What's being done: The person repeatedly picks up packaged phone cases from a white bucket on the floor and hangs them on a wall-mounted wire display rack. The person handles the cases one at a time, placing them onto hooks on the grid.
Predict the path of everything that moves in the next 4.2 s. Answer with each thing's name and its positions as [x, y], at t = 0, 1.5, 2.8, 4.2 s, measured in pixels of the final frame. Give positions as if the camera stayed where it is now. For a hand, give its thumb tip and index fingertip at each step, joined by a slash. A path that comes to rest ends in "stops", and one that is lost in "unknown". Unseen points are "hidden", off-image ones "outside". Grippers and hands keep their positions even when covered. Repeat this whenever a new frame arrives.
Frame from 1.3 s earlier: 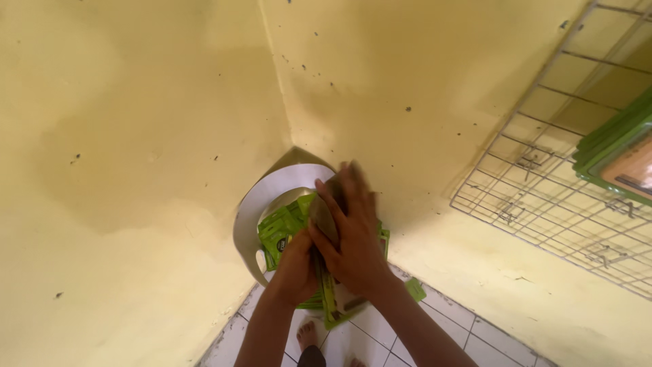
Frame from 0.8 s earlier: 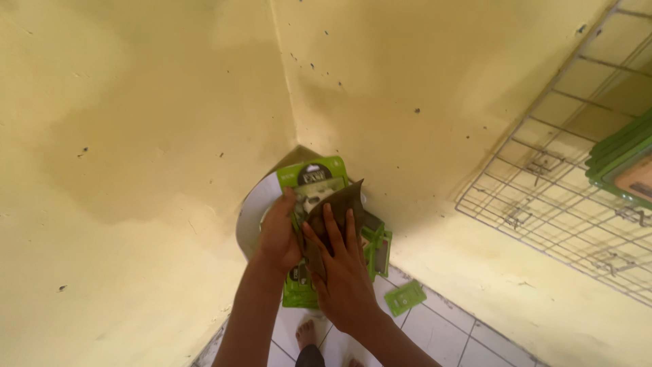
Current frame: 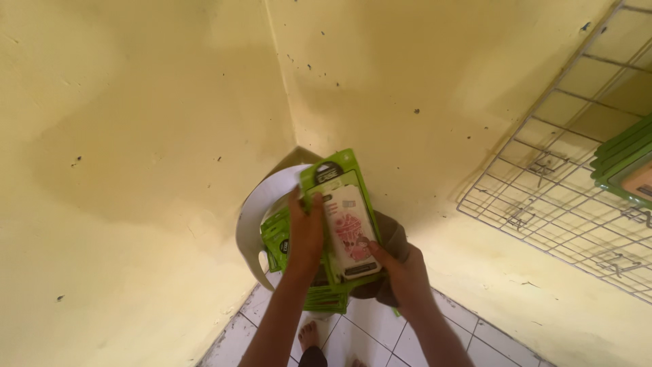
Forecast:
packaged white phone case with pink print: [344, 224] [300, 222] [283, 290] outside
dark brown cleaning cloth: [387, 260] [306, 227] [305, 235] [348, 270]
left hand: [318, 193]/[299, 182] [257, 186]/[298, 180] [257, 284]/[283, 283] [515, 362]/[514, 354]
right hand: [373, 244]/[366, 239] [296, 283]/[286, 238] [305, 265]/[319, 248] outside

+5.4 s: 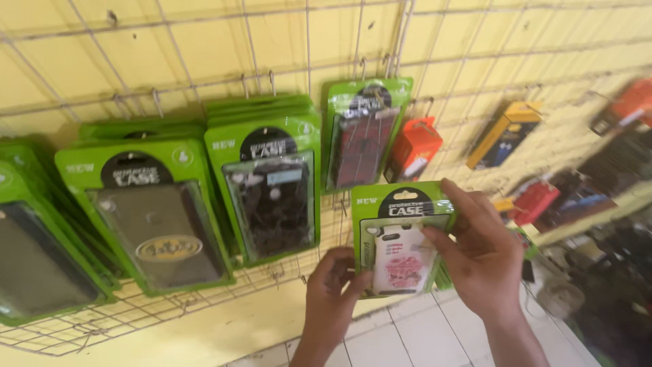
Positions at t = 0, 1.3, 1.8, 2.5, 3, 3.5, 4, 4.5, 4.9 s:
packaged white phone case with pink print: [401, 245] [369, 150] [372, 143] [396, 128] [396, 128] hidden hidden hidden hidden
left hand: [370, 276]/[360, 256] [346, 210]/[339, 205] [346, 201]/[342, 196] [356, 241]/[346, 229] outside outside outside outside outside
right hand: [427, 234]/[445, 181] [396, 129]/[409, 82] [399, 124]/[414, 78] [417, 191]/[429, 156] [360, 365]/[352, 343] outside outside outside outside

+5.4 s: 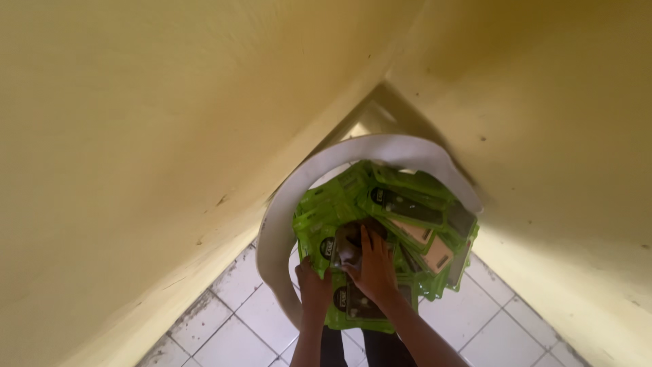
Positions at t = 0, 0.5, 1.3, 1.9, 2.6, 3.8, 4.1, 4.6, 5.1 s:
dark brown cleaning cloth: [357, 243] [372, 246] [403, 346] outside [524, 293] [417, 340] [487, 353] outside [510, 330]
packaged gray phone case with yellow sticker: [344, 252] [348, 254] outside outside outside outside [415, 360] outside outside
left hand: [328, 271]/[310, 259] [317, 265]/[310, 266] [321, 321]/[371, 310] [347, 329]/[386, 290] [333, 334]/[389, 318] [127, 363]/[225, 208] [303, 298]/[350, 242] outside/[435, 291] [387, 346]/[439, 290]
right hand: [347, 269]/[364, 229] [379, 264]/[378, 248] outside/[409, 336] outside [571, 320]/[526, 287] outside/[413, 365] outside/[467, 334] outside outside

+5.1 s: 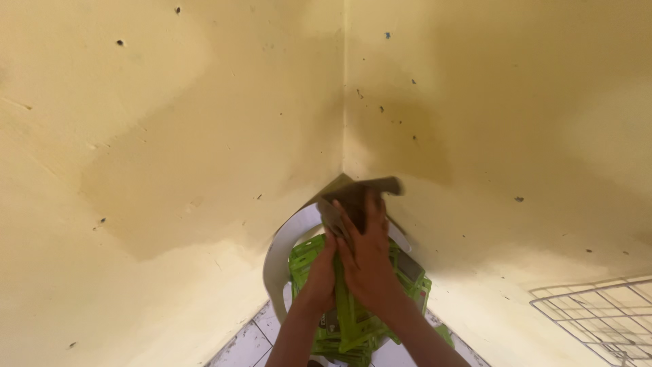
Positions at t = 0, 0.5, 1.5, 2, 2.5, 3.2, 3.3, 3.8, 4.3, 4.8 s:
dark brown cleaning cloth: [352, 204] [322, 230] [381, 257] [366, 294] [346, 279] [357, 271] stops
packaged gray phone case with yellow sticker: [351, 296] [318, 259] [333, 229] [304, 282] [316, 356] outside outside outside outside outside
left hand: [324, 231]/[351, 223] [284, 215]/[320, 210] [299, 224]/[306, 214] [281, 269]/[285, 266] [297, 338]/[300, 336] outside/[353, 357] outside outside outside outside
right hand: [345, 238]/[344, 205] [316, 272]/[309, 238] [365, 246]/[370, 234] [370, 279]/[371, 282] [342, 298]/[351, 275] outside outside outside unknown

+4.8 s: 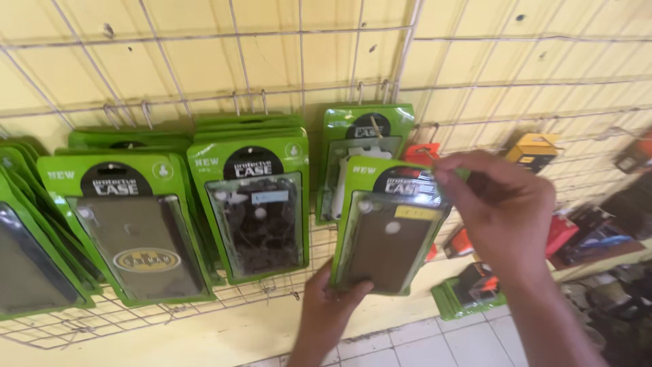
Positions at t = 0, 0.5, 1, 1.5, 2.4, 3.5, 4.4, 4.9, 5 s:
packaged gray phone case with yellow sticker: [387, 229] [378, 183] [370, 178] [372, 172] [371, 153] hidden hidden hidden hidden
left hand: [368, 289]/[360, 261] [357, 240]/[356, 242] [353, 235]/[352, 236] [355, 239]/[347, 239] outside outside outside outside outside
right hand: [443, 177]/[443, 164] [415, 114]/[415, 102] [406, 108]/[406, 95] [412, 112]/[414, 87] outside outside outside outside outside

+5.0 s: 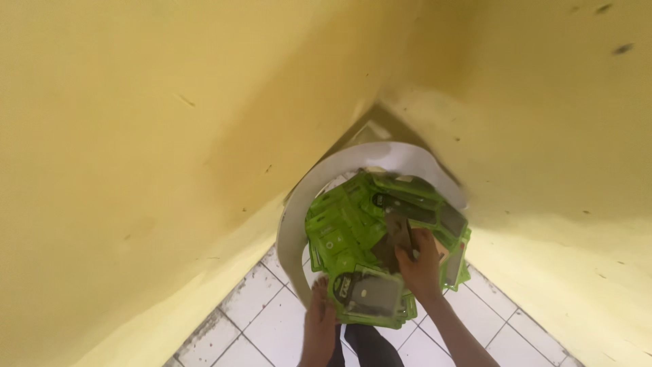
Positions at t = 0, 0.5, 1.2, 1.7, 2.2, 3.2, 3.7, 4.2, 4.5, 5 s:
dark brown cleaning cloth: [395, 238] [399, 318] outside outside outside outside outside outside [414, 280] [371, 255]
packaged black phone case: [369, 296] [361, 332] outside [314, 314] outside [419, 327] [421, 336] [352, 306] [336, 331] [348, 340]
left hand: [329, 300]/[324, 281] [349, 300]/[355, 287] [272, 329]/[329, 319] [210, 279]/[287, 258] outside [395, 320]/[438, 294] [393, 327]/[384, 284] [331, 294]/[314, 265] [313, 312]/[309, 294] [336, 326]/[331, 311]
right hand: [399, 250]/[405, 234] [383, 325]/[412, 297] outside outside outside outside outside/[480, 363] [454, 355]/[441, 334] [403, 284]/[413, 269] [369, 262]/[386, 245]

